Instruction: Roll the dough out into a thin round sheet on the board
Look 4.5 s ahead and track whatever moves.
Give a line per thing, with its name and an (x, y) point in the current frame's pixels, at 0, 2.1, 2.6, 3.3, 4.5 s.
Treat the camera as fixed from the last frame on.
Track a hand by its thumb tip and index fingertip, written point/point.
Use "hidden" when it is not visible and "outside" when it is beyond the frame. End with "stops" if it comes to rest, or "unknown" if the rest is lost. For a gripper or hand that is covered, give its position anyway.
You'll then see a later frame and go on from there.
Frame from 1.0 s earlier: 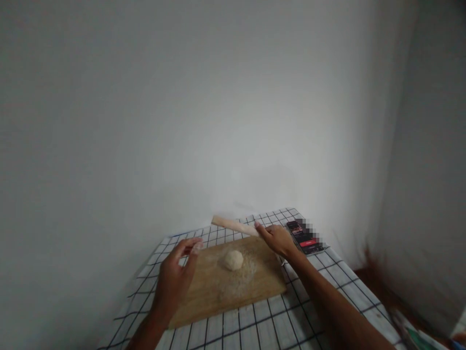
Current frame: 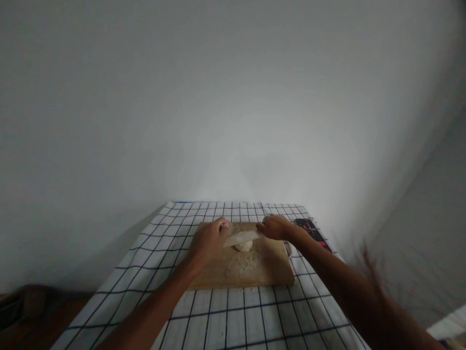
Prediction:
wooden rolling pin: (239, 238) (240, 245) (242, 254) (244, 247) (243, 245)
left hand: (227, 225)/(230, 228) (222, 245)/(227, 241) (225, 249)/(229, 244) (231, 235)/(234, 227) (231, 239)/(234, 231)

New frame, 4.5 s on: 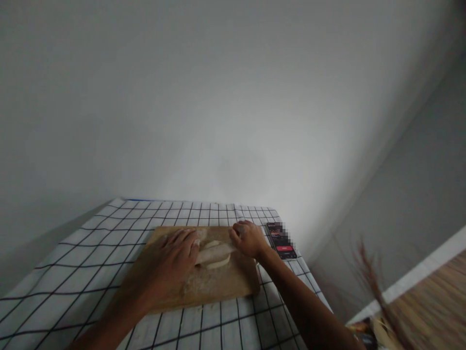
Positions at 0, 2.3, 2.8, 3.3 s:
wooden rolling pin: (208, 255) (208, 256) (211, 260) (207, 269)
left hand: (194, 248)/(199, 238) (192, 251)/(201, 243) (199, 256)/(207, 246) (199, 266)/(205, 248)
right hand: (231, 230)/(234, 236) (224, 227)/(228, 232) (237, 244)/(230, 245) (234, 262)/(229, 253)

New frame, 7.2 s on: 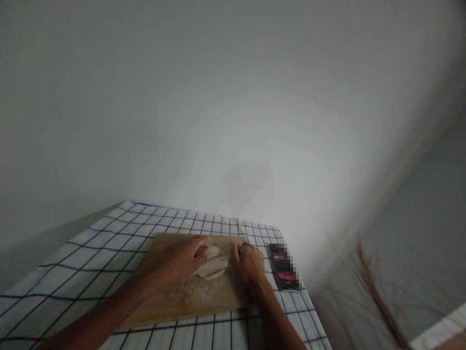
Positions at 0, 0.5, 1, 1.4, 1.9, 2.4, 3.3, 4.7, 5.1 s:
wooden rolling pin: (199, 269) (197, 269) (201, 261) (202, 269) (201, 281) (201, 268) (202, 264) (253, 234) (248, 235)
piece of pale dough: (210, 262) (206, 257) (205, 266) (205, 266) (205, 266) (205, 266) (205, 266) (210, 253) (208, 273)
left hand: (210, 251)/(212, 246) (206, 250)/(209, 244) (198, 248)/(206, 242) (196, 260)/(203, 249) (192, 277)/(200, 251) (188, 263)/(193, 255) (186, 263)/(193, 253) (207, 248)/(207, 243) (201, 265)/(202, 260)
right hand: (235, 245)/(236, 260) (229, 249)/(230, 263) (234, 243)/(234, 257) (235, 253)/(228, 254) (233, 275)/(228, 269) (228, 244)/(223, 239) (223, 235)/(222, 238) (257, 256)/(257, 266) (255, 259)/(255, 269)

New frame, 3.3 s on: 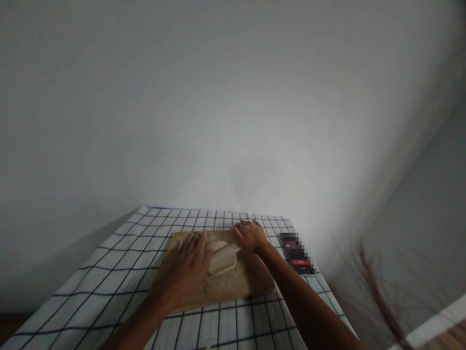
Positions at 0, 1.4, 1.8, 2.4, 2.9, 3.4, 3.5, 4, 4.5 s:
wooden rolling pin: (218, 257) (262, 225) (258, 227) (262, 224) (240, 247) (230, 250) (233, 251) (227, 268) (229, 256)
piece of pale dough: (221, 258) (224, 246) (224, 264) (223, 267) (227, 258) stops
left hand: (203, 257)/(208, 248) (221, 242)/(220, 237) (217, 258)/(217, 253) (225, 262)/(233, 254) (221, 212)/(227, 211) (222, 234)/(225, 231) (222, 235)/(224, 228) (221, 254)/(223, 240) (218, 246)/(223, 236)
right hand: (234, 229)/(233, 232) (269, 246)/(269, 255) (266, 248)/(268, 257) (268, 246)/(268, 254) (251, 254)/(263, 262) (244, 240)/(251, 249) (247, 241)/(248, 244) (250, 269)/(243, 261) (246, 237)/(244, 235)

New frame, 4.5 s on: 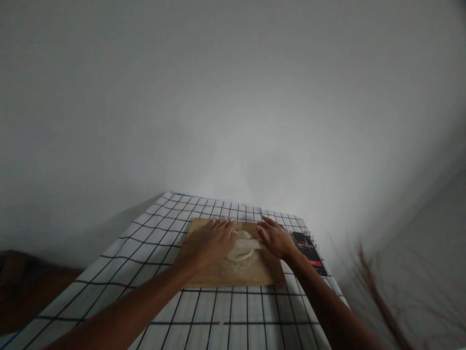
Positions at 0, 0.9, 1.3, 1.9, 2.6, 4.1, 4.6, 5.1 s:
wooden rolling pin: (242, 244) (238, 256) (240, 239) (242, 255) (238, 236) (239, 237) (241, 255) (239, 234)
left hand: (233, 234)/(237, 226) (232, 249)/(237, 235) unknown
right hand: (260, 229)/(258, 227) (262, 256)/(258, 249) (258, 220)/(257, 225) (263, 264)/(261, 255) (256, 220)/(256, 220) (259, 223)/(258, 226) (264, 270)/(261, 251) (256, 217)/(257, 223)

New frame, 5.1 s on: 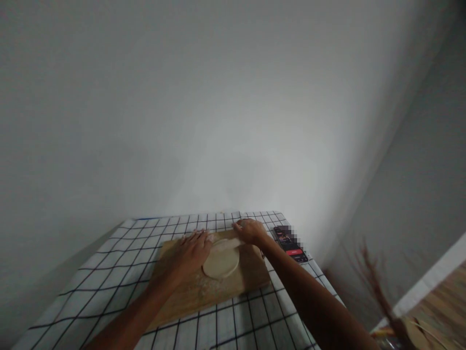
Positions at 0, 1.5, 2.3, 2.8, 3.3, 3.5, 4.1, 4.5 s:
wooden rolling pin: (218, 247) (221, 255) (235, 288) (260, 251) (248, 244) (226, 257) (216, 266) (217, 270)
piece of pale dough: (221, 260) (221, 260) (221, 260) (225, 259) (216, 276) stops
left hand: (201, 248)/(210, 241) (207, 260)/(213, 250) unknown
right hand: (233, 224)/(237, 230) (237, 237)/(235, 238) (245, 273)/(254, 265) (258, 256)/(264, 259) (254, 258)/(264, 260) (240, 264)/(251, 256) (238, 250)/(243, 255) (240, 246)/(246, 257)

